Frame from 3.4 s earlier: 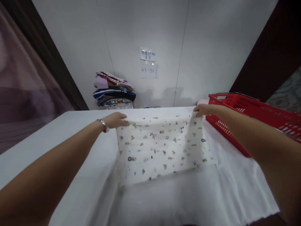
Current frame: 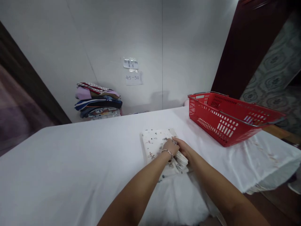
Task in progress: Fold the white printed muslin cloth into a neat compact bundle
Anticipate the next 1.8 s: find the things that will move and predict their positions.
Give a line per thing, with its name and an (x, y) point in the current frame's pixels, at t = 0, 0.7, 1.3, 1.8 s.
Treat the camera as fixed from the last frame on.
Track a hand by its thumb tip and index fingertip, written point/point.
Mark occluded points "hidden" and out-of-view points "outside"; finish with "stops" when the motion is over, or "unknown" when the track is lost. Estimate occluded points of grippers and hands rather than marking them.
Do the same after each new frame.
white printed muslin cloth: (162, 154) (169, 151) (170, 154) (170, 154)
left hand: (177, 147)/(172, 143) (187, 149)/(184, 144) (163, 152)/(162, 146) (162, 153)/(161, 149)
right hand: (171, 138)/(168, 140) (172, 133)/(173, 127) (173, 131)/(174, 129) (174, 128)/(174, 130)

